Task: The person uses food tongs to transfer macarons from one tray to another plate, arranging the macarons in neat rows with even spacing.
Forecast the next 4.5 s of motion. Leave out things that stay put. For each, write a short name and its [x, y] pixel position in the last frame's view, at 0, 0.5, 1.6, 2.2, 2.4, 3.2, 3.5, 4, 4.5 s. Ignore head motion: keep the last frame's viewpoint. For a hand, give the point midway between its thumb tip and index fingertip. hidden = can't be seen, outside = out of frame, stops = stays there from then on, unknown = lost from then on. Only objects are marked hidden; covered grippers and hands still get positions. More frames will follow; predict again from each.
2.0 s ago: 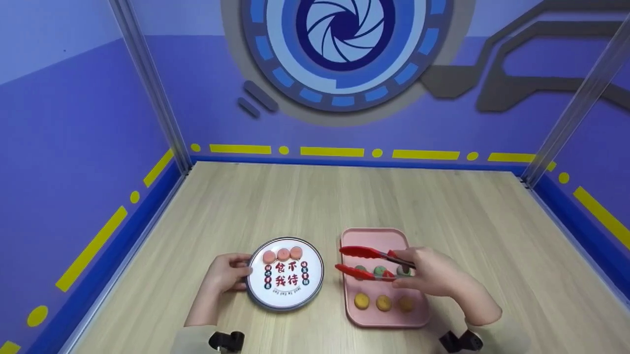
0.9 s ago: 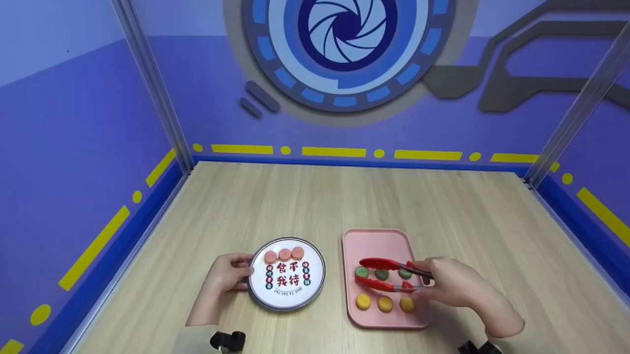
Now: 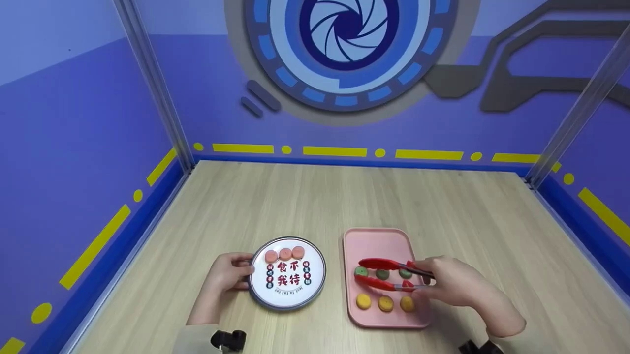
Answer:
red food tongs: [394, 275] [390, 272] [354, 267] [327, 266] [318, 266] [298, 267] [298, 267] [298, 266] [304, 267]
green macaron: [361, 272] [357, 270] [320, 266] [295, 267] [285, 266] [268, 268] stops
right hand: [413, 284] [410, 282] [375, 279] [348, 275] [338, 271] [318, 270] [317, 270] [318, 269] [325, 270]

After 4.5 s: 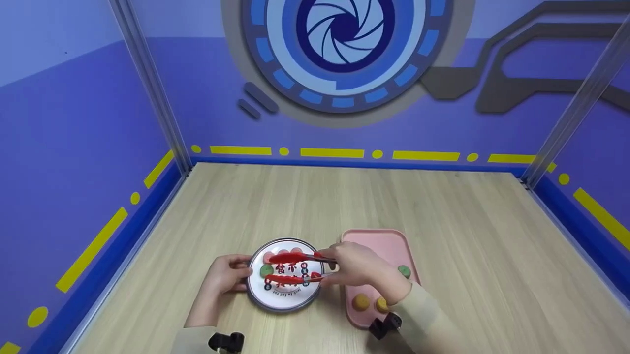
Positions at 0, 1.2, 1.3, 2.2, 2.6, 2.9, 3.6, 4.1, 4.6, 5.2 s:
red food tongs: [302, 268] [344, 266] [347, 266] [381, 268] [395, 272] [408, 275] [414, 278] [413, 278] [412, 277] [398, 272]
green macaron: [380, 273] [380, 273] [380, 273] [380, 273] [380, 273] [380, 273] [380, 273] [380, 273] [377, 272] [364, 268]
right hand: [323, 271] [361, 276] [365, 275] [399, 276] [412, 282] [426, 288] [433, 291] [432, 290] [429, 288] [416, 281]

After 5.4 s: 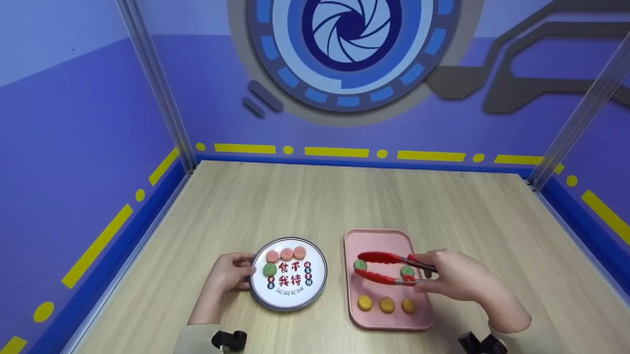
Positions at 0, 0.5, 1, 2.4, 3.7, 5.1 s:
red food tongs: [395, 269] [373, 265] [354, 264] [316, 266] [317, 266] [370, 265]
green macaron: [359, 265] [339, 262] [320, 263] [286, 268] stops
right hand: [413, 279] [392, 276] [375, 275] [335, 271] [337, 273] [389, 274]

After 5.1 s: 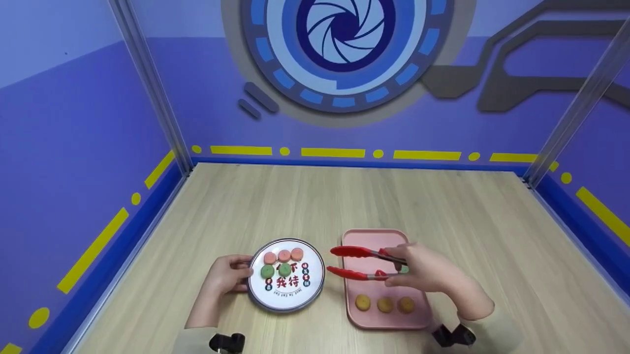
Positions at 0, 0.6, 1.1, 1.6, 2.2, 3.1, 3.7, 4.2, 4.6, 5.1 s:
red food tongs: [367, 265] [396, 267] [421, 273] [438, 277] [438, 278] [438, 277] [430, 273] [411, 268] [390, 264] [365, 262]
green macaron: [404, 270] [404, 270] [404, 270] [404, 270] [404, 271] [403, 270] [395, 266] [376, 262] [354, 261] [330, 262]
right hand: [386, 273] [413, 276] [439, 287] [456, 289] [456, 290] [456, 290] [447, 286] [428, 279] [407, 272] [384, 272]

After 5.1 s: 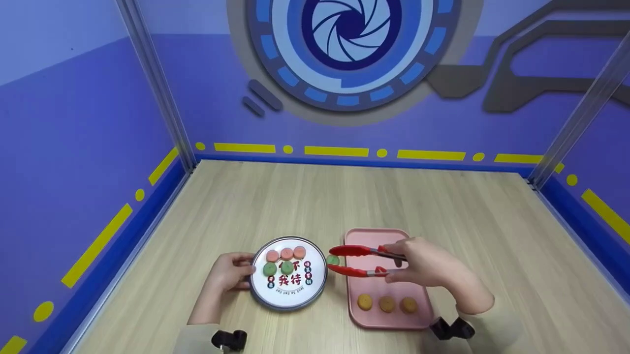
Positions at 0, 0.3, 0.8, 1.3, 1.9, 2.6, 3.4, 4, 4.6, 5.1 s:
red food tongs: [367, 262] [355, 262] [337, 265] [333, 264] [333, 264] [342, 265] [381, 282] [404, 300] stops
green macaron: [333, 261] [322, 262] [306, 265] stops
right hand: [386, 272] [377, 274] [359, 273] [356, 274] [356, 274] [362, 274] [399, 290] [423, 309] stops

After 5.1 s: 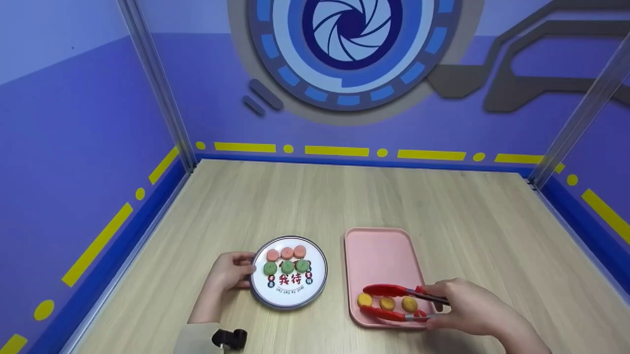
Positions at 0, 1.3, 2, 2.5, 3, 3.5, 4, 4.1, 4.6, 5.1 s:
red food tongs: [405, 304] [397, 294] [368, 282] [341, 280] [319, 280] [305, 282] [304, 282] [304, 282] [304, 281] [311, 278]
yellow macaron: [364, 300] [357, 290] [328, 281] [303, 281] [282, 282] [271, 285] stops
right hand: [424, 312] [416, 302] [387, 290] [363, 288] [339, 284] [326, 285] [325, 284] [325, 284] [325, 282] [330, 282]

